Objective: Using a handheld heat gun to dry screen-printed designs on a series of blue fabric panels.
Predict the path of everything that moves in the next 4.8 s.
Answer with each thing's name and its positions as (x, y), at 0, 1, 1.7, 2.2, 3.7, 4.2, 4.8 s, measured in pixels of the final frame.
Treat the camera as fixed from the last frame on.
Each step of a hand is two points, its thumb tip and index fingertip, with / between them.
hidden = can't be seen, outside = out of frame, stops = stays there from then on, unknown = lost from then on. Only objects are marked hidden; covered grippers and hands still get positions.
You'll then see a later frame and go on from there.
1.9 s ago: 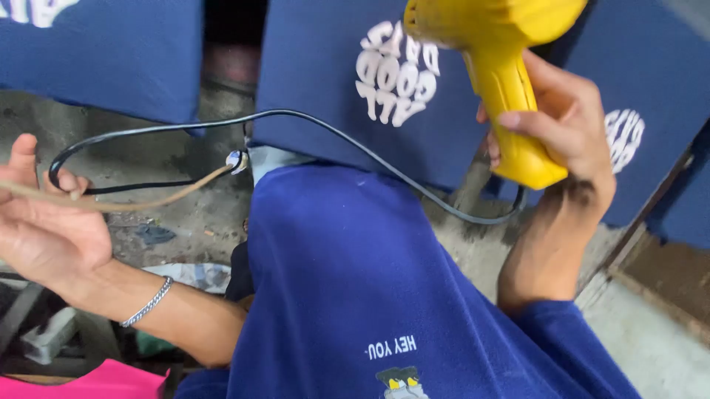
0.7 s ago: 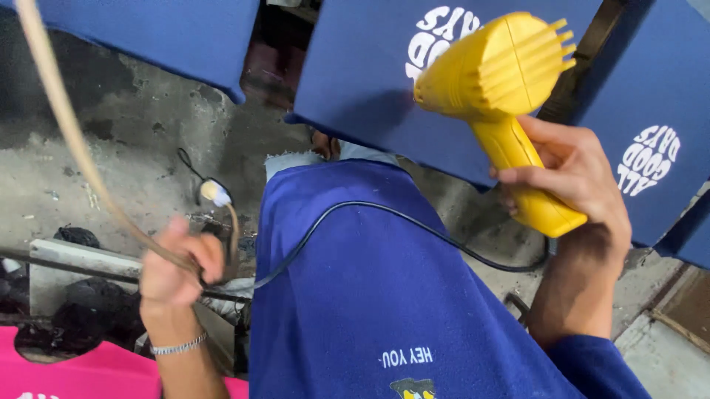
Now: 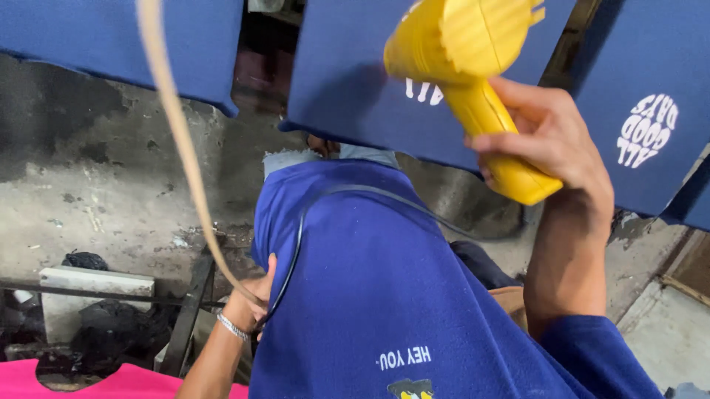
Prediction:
yellow heat gun: (472, 78) (515, 88) (543, 111) (552, 100) (476, 62) (571, 79) (511, 50)
beige and black power cord: (216, 255) (165, 253) (160, 269) (162, 254) (166, 245) (162, 237) (173, 245)
left hand: (292, 270)/(278, 314) (289, 252)/(262, 304) (279, 248)/(271, 279) (274, 245)/(257, 276) (274, 241)/(256, 267) (270, 236)/(263, 254) (270, 240)/(267, 251)
right hand: (476, 148)/(460, 96) (495, 163)/(491, 108) (530, 182)/(520, 128) (530, 169)/(525, 128) (474, 132)/(468, 66) (553, 140)/(547, 96) (501, 113)/(492, 57)

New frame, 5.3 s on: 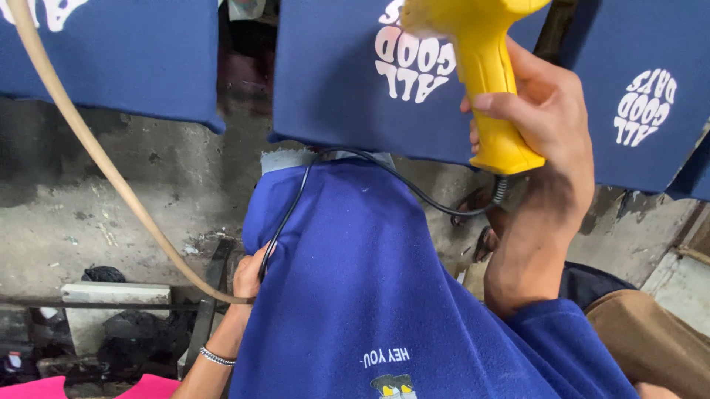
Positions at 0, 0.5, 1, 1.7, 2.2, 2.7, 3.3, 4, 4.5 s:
yellow heat gun: (483, 53) (532, 67) (553, 82) (542, 58) (560, 59) (528, 38) (514, 44) (489, 46) (452, 44)
beige and black power cord: (172, 253) (166, 240) (158, 247) (165, 247) (163, 245) (170, 240) (169, 246) (172, 247) (179, 251)
left hand: (271, 244)/(259, 272) (270, 240)/(257, 266) (240, 231)/(251, 271) (235, 235)/(256, 277) (238, 233)/(250, 277) (241, 234)/(264, 275) stops
right hand: (475, 109)/(467, 61) (520, 137)/(513, 85) (538, 139)/(537, 83) (536, 85)/(529, 28) (542, 106)/(546, 45) (519, 90)/(511, 35) (512, 100)/(503, 47) (490, 105)/(482, 44) (465, 110)/(458, 37)

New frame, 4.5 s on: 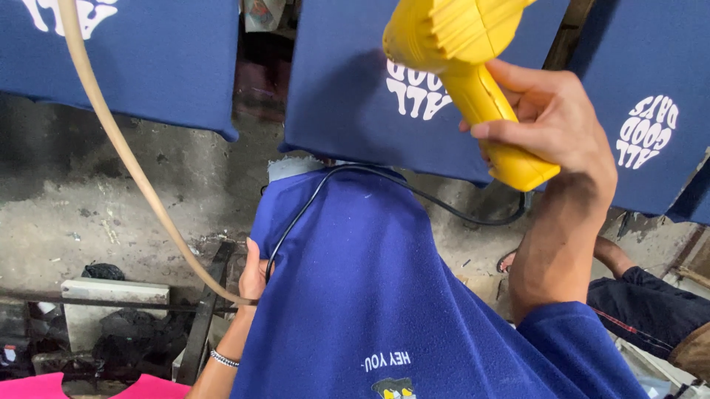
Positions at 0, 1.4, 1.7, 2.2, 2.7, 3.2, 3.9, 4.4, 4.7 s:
yellow heat gun: (464, 67) outside outside outside outside outside outside outside outside
beige and black power cord: (186, 253) outside outside outside outside outside outside outside outside
left hand: (248, 240)/(271, 283) outside outside outside outside outside outside outside outside
right hand: (474, 130)/(469, 59) outside outside outside outside outside outside outside outside

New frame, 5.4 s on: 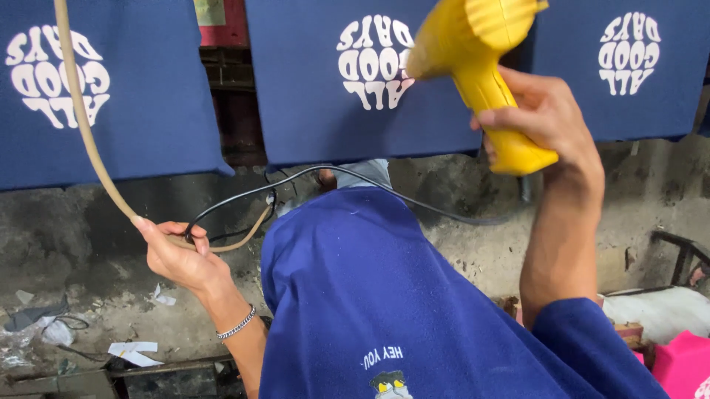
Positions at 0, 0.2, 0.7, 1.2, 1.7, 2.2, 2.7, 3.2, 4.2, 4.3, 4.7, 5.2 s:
yellow heat gun: (477, 67) (480, 60) (440, 60) (442, 61) (411, 54) (394, 59) (387, 52) (374, 43) (405, 22) (420, 23) (445, 20) (450, 9)
beige and black power cord: (152, 231) (144, 236) (146, 233) (146, 246) (144, 251) (144, 250) (140, 248) (138, 250) (135, 240) (135, 238) (137, 238) (142, 224)
left hand: (136, 223)/(182, 236) (132, 228)/(179, 238) (131, 227)/(180, 237) (130, 237)/(178, 243) (127, 247)/(175, 252) (124, 246)/(173, 250) (124, 243)/(173, 246) (121, 244)/(170, 246) (117, 233)/(168, 239) (116, 231)/(166, 237) (121, 229)/(171, 236) (125, 217)/(175, 224)
right hand: (476, 117)/(467, 91) (472, 110)/(462, 77) (445, 112)/(434, 83) (448, 112)/(437, 85) (414, 97)/(408, 76) (409, 113)/(393, 80) (394, 110)/(384, 80) (392, 96)/(376, 62) (409, 65)/(405, 50) (417, 62)/(409, 43) (447, 62)/(447, 54) (450, 60)/(441, 36)

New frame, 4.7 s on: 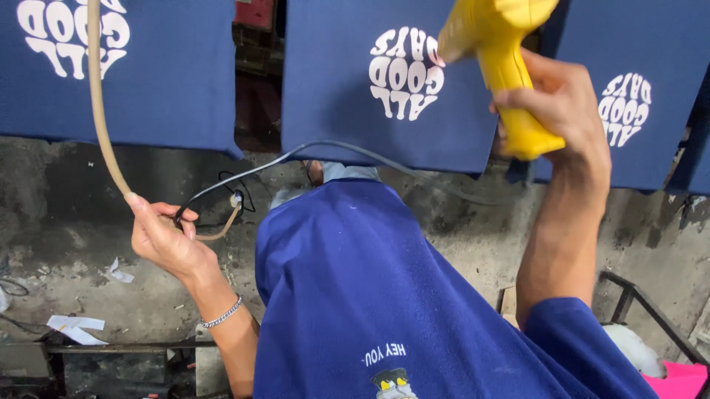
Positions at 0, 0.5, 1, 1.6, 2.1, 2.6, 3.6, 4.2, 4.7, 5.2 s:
yellow heat gun: (499, 53) (505, 44) (497, 37) outside outside outside outside outside outside outside
beige and black power cord: (144, 208) (153, 195) (101, 194) outside outside outside outside outside outside outside
left hand: (130, 197)/(178, 212) (138, 185)/(186, 200) (79, 183)/(134, 202) outside outside outside outside outside outside outside
right hand: (493, 92)/(492, 84) (496, 90)/(489, 66) (490, 85)/(481, 63) outside/(30, 49) outside outside outside outside outside outside/(13, 102)

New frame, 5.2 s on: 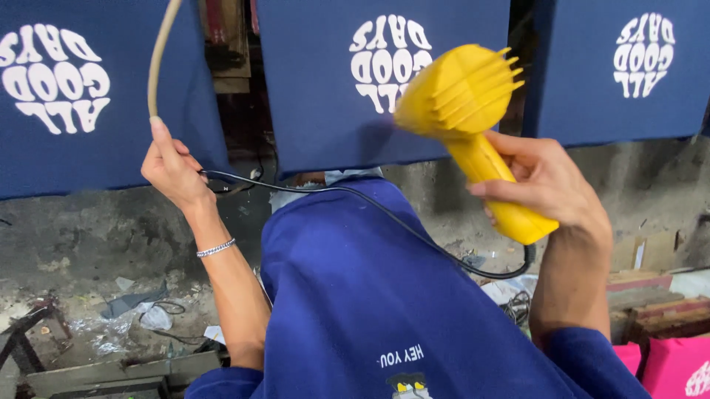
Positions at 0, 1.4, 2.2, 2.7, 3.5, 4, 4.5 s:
yellow heat gun: (466, 122) (501, 94) (432, 81) (398, 69) (446, 62) (463, 45) (487, 55)
beige and black power cord: (164, 139) (155, 150) (167, 150) (165, 149) (165, 146) stops
left hand: (151, 123)/(190, 158) (144, 139)/(178, 170) (154, 133)/(184, 170) (152, 134)/(184, 172) (155, 131)/(183, 170) stops
right hand: (469, 189)/(457, 141) (492, 155)/(483, 123) (434, 145)/(424, 92) (401, 121)/(390, 84) (442, 121)/(438, 95) (456, 103)/(450, 78) (481, 118)/(472, 80)

